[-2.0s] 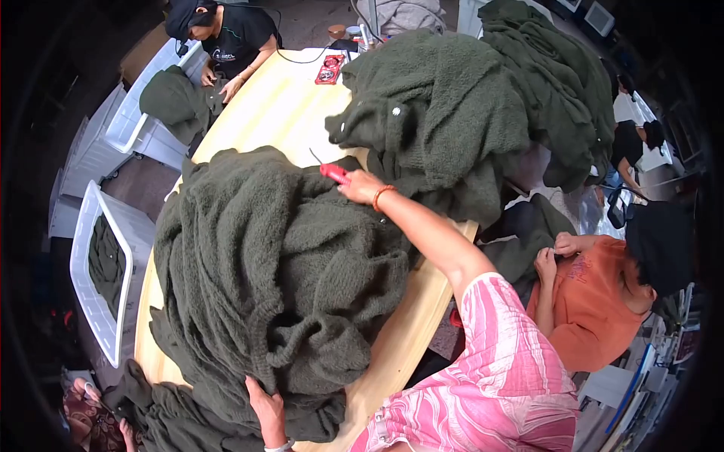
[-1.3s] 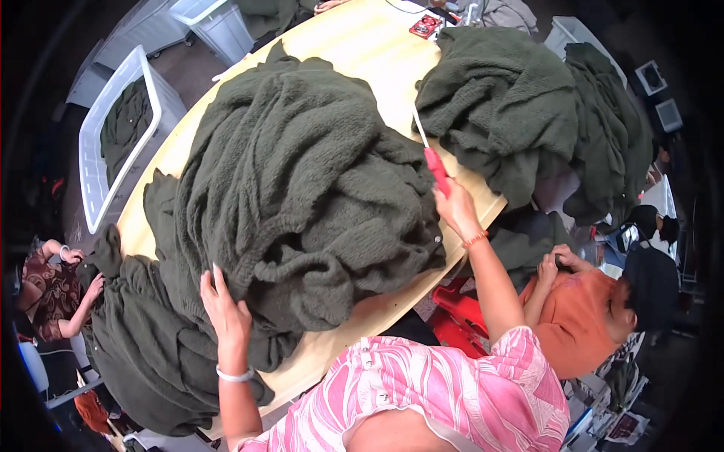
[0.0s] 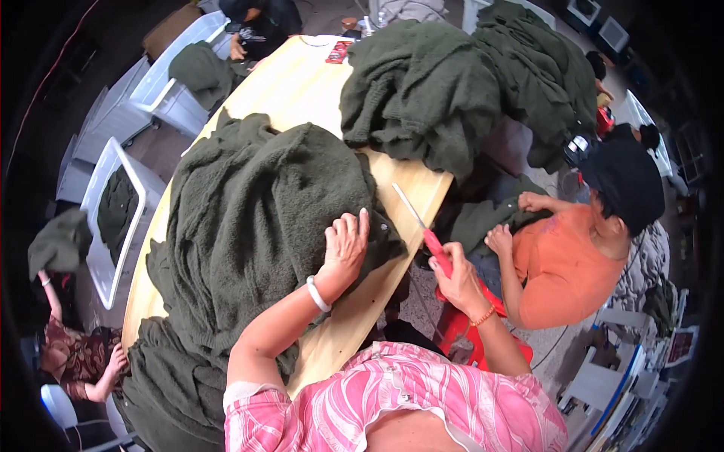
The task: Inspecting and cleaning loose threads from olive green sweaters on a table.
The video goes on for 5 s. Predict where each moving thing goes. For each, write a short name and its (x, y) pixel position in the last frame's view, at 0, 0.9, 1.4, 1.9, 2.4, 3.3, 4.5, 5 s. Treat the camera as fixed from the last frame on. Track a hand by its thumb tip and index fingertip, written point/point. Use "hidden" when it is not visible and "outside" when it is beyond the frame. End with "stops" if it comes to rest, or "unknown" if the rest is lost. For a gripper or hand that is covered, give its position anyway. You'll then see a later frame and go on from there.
red-handled thread trimming tool: (429, 235) (386, 239) (347, 267) (336, 314) (297, 270) (289, 238) (335, 280) (333, 247)
olive green buttoned sweater: (288, 209) (260, 214) (258, 221) (257, 228) (252, 227) (250, 218) (245, 244) (222, 241)
left hand: (356, 237)/(361, 211) (241, 244)/(237, 239) (263, 262)/(256, 252) (261, 267)/(260, 258) (251, 243)/(247, 238) (247, 216)/(244, 208) (210, 309)/(203, 317) (279, 291)/(271, 279)
right hand: (435, 263)/(445, 251) (401, 259)/(402, 239) (375, 277)/(369, 264) (371, 323)/(362, 308) (330, 284)/(321, 267) (321, 258)/(310, 242) (355, 294)/(339, 276) (353, 263)/(337, 242)

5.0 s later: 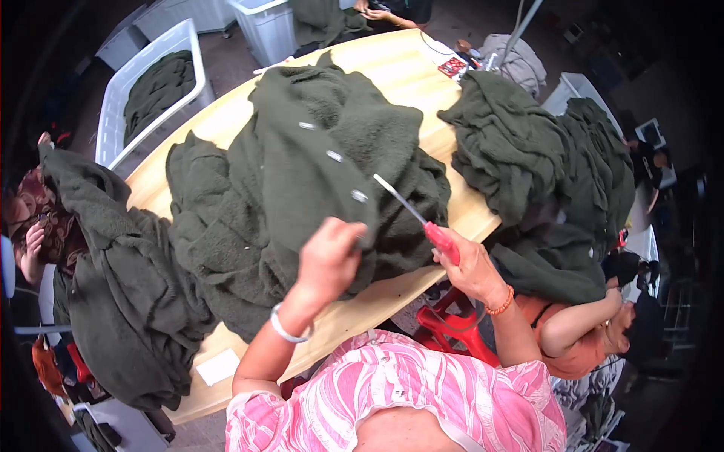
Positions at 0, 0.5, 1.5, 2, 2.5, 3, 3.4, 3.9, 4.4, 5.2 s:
red-handled thread trimming tool: (430, 229) (427, 252) (417, 198) (417, 213) (411, 207) (402, 204) (424, 214) (401, 223) (404, 233) (400, 213)
olive green buttoned sweater: (322, 169) (348, 164) (354, 166) (350, 162) (354, 162) (353, 165) (352, 162) (342, 168) stops
left hand: (355, 247)/(359, 232) (370, 204)/(370, 173) (358, 163)/(358, 159) (356, 144)/(355, 148) (354, 150)/(356, 154) (352, 149)/(354, 164) (347, 169)/(346, 167) (348, 187)/(350, 190) (344, 187)/(344, 180) (337, 152)/(341, 164)
right hand: (442, 252)/(435, 228) (446, 275)/(443, 254) (433, 229)/(435, 210) (437, 242)/(437, 220) (429, 233)/(430, 215) (425, 229)/(430, 222) (438, 239)/(438, 223) (424, 247)/(426, 236) (425, 255)/(426, 242) (421, 234)/(425, 220)

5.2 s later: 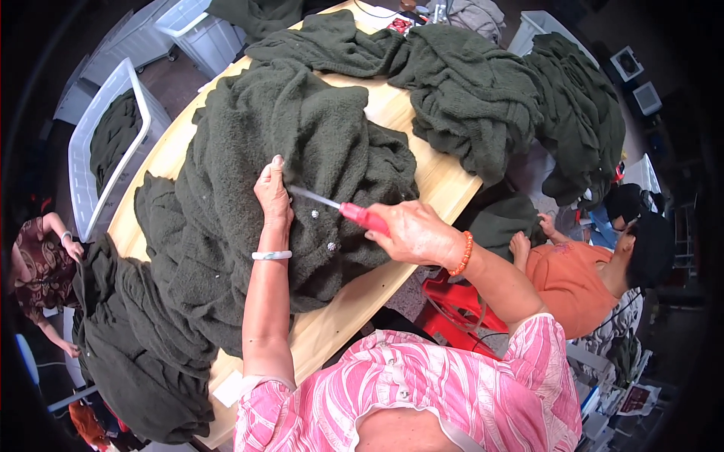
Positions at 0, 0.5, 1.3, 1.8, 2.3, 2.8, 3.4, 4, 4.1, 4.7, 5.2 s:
red-handled thread trimming tool: (347, 210) (350, 202) (380, 244) (372, 251) (381, 244) (397, 233) (382, 255) (388, 265) (387, 254) (390, 266) hidden
olive green buttoned sweater: (286, 169) (285, 173) (298, 182) (289, 188) (266, 201) (258, 189) (265, 205) (291, 185) (288, 187) (305, 166) (341, 198)
left hand: (275, 158)/(284, 168) (263, 160)/(271, 162) (304, 214)/(296, 222) (295, 220)/(295, 224) (292, 224)/(290, 226) (339, 230)/(313, 228) (283, 246)/(283, 245) (307, 251)/(305, 250) (310, 251)/(307, 252) (303, 246)/(302, 248) (367, 404)/(361, 378)
right hand: (377, 228)/(379, 212) (377, 228)/(377, 207) (402, 263)/(400, 246) (398, 268)/(397, 251) (408, 262)/(397, 242) (414, 253)/(401, 242) (402, 271)/(387, 254) (415, 276)/(409, 263) (414, 272)/(410, 258) (417, 281)/(416, 271) (364, 264)/(355, 256)

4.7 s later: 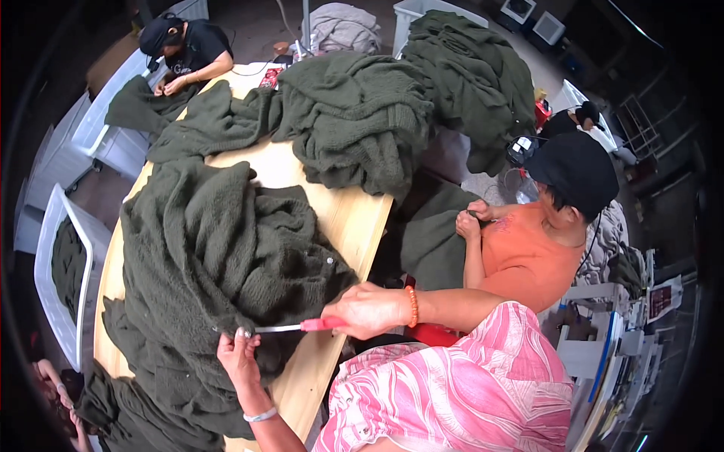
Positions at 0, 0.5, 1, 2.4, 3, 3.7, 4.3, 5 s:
red-handled thread trimming tool: (309, 325) hidden hidden (241, 334) (245, 362) (225, 349) (216, 346) (210, 350)
olive green buttoned sweater: (209, 260) (205, 301) (336, 60) (252, 190) stops
olive green buttoned sweater: hidden hidden (166, 333) (174, 358) (173, 361) (156, 356) (155, 347) (149, 357)
left hand: (237, 329)/(237, 330) outside/(283, 440) (333, 274)/(329, 254) (200, 345)/(198, 339) (213, 349)/(201, 341) (197, 348)/(195, 352) (164, 320)/(150, 329) (175, 348)/(168, 336)
right hand: (340, 330)/(338, 320) (299, 325)/(289, 320) (383, 1)/outside (268, 330)/(245, 322) (270, 368)/(257, 354) (255, 354)/(238, 341) (242, 347)/(223, 336) (235, 353)/(226, 343)

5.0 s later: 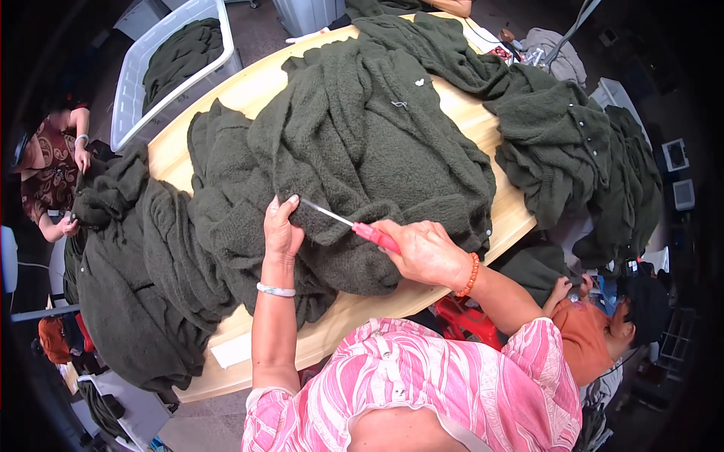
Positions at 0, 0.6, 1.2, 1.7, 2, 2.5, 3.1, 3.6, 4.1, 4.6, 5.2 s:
red-handled thread trimming tool: (360, 228) (383, 191) (371, 180) (367, 236) (371, 247) (435, 234) (427, 239) (393, 269) (374, 272) (435, 112) (288, 169)
olive green buttoned sweater: (288, 186) (273, 185) (267, 208) (253, 213) (278, 203) (303, 211) (266, 219) (264, 237) (245, 248) (256, 193) (245, 174)
left hand: (296, 198)/(295, 181) (309, 151)/(311, 148) (312, 181)/(314, 175) (269, 205)/(271, 197) (288, 192)/(290, 191) (362, 239)/(359, 193) (155, 296)/(148, 281) (286, 302)/(285, 302) (250, 287)/(253, 280) (258, 249)/(253, 241) (294, 215)/(265, 192)
right hand: (391, 249)/(384, 233) (397, 216)/(388, 196) (394, 202)/(399, 197) (391, 262)/(384, 240) (399, 266)/(394, 248) (448, 263)/(450, 246) (440, 263)/(439, 247) (408, 288)/(406, 271) (388, 284)/(381, 278) (444, 134)/(443, 128) (291, 199)/(316, 183)

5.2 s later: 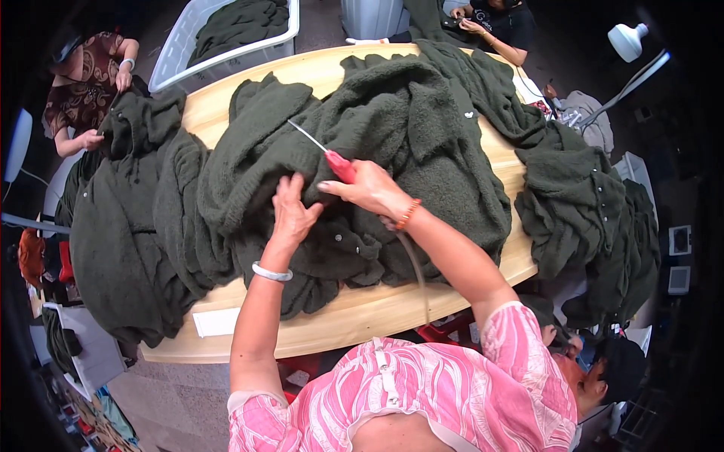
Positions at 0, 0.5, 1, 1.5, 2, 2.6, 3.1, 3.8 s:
red-handled thread trimming tool: (333, 158) (457, 119) (454, 204) (403, 219) (370, 204) (377, 216) (408, 233) (411, 250)
olive green buttoned sweater: (300, 147) (324, 143) (334, 200) (328, 197) (311, 199) (310, 198) (313, 195) (319, 197)
left hand: (323, 204)/(301, 174) (214, 141)/(224, 135) (259, 141)/(267, 143) (320, 165)/(294, 154) (300, 174)/(299, 172) (298, 178)/(302, 177) (336, 198)/(332, 203) (332, 205)/(328, 202)
right hand: (330, 186)/(354, 180) (441, 163)/(431, 129) (457, 226)/(459, 205) (408, 239)/(415, 228) (380, 223)/(391, 215) (390, 239)/(399, 229) (420, 252)/(425, 241) (424, 264)/(431, 253)

